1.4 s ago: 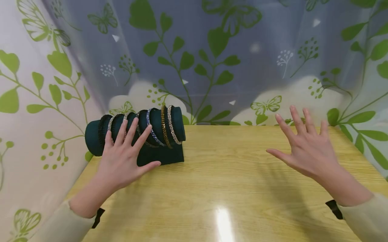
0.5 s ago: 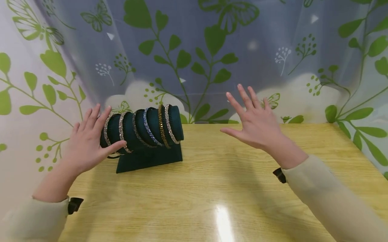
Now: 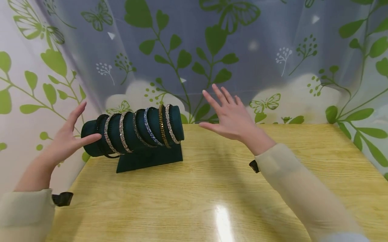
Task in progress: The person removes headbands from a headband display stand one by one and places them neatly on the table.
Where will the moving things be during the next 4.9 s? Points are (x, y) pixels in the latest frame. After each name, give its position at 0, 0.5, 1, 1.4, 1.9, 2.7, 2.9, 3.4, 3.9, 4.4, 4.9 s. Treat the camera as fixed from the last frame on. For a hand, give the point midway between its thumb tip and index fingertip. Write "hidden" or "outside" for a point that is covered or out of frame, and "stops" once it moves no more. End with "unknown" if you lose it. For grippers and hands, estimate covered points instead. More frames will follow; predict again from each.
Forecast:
silver rhinestone headband: (169, 124) (169, 124) (169, 124) (169, 124) (168, 123) (172, 123) (175, 123) (186, 123) (203, 130) (214, 127) (212, 134)
left hand: (98, 119) (88, 128) (96, 132) stops
right hand: (201, 109) (183, 113) (172, 116) (168, 119) (169, 121) (171, 121) (173, 120) (181, 121) (200, 126) (210, 123) (208, 128)

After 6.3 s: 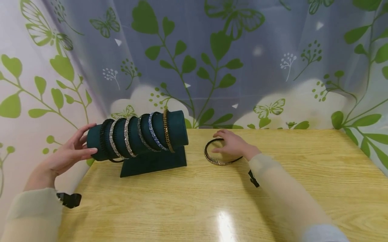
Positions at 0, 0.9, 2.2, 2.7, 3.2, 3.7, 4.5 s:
silver rhinestone headband: (216, 152) (219, 153) (217, 150) (217, 147) (217, 144) (217, 144) (211, 145)
right hand: (212, 143) (230, 144) (231, 148) (230, 149) (228, 149) (227, 146) (196, 112)

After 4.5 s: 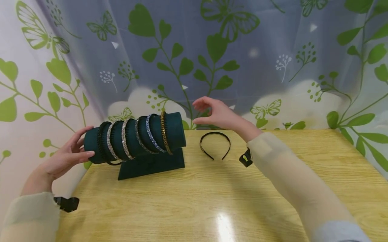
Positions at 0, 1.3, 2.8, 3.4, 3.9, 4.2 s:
gold rhinestone headband: (164, 133) (163, 132) (164, 131) (173, 129) (182, 128) (189, 127)
right hand: (193, 114) (163, 126) (163, 127) (170, 125) (178, 124) (184, 124)

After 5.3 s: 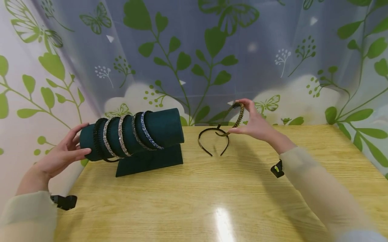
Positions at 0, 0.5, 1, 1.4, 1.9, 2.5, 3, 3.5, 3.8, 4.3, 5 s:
gold rhinestone headband: (235, 120) (254, 122) (258, 130) (254, 133) (247, 135) (244, 141) (243, 142) (245, 145) (251, 146) (252, 146) (249, 149)
right hand: (232, 115) (251, 117) (252, 123) (247, 125) (240, 128) (236, 135) (234, 137) (236, 137) (249, 132) (259, 139) (259, 145)

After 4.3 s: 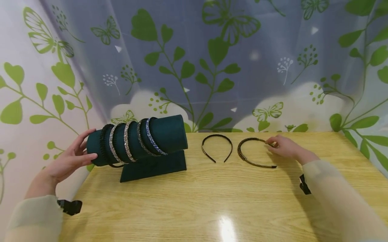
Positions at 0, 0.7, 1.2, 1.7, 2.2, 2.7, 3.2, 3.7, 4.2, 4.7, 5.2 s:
gold rhinestone headband: (255, 152) (252, 155) (254, 149) (252, 147) (250, 145) stops
blue rhinestone headband: (150, 138) (150, 138) (150, 138) (150, 138) (150, 138) (150, 138) (150, 138) (151, 136) (152, 136) (166, 133) (177, 132)
right hand: (262, 145) (263, 151) (265, 151) (263, 151) (252, 138) (201, 119) (162, 123) (152, 129) (152, 130) (163, 126) (173, 125)

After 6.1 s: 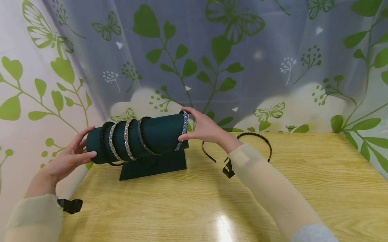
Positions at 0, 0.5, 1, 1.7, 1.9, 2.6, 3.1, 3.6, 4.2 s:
blue rhinestone headband: (184, 129) (192, 129) (204, 134) (253, 131) (267, 131) (310, 142) (301, 148) (290, 152) (289, 155)
right hand: (181, 122) (189, 124) (203, 127) (252, 125) (267, 126) (303, 134) (292, 139) (278, 142) (277, 146)

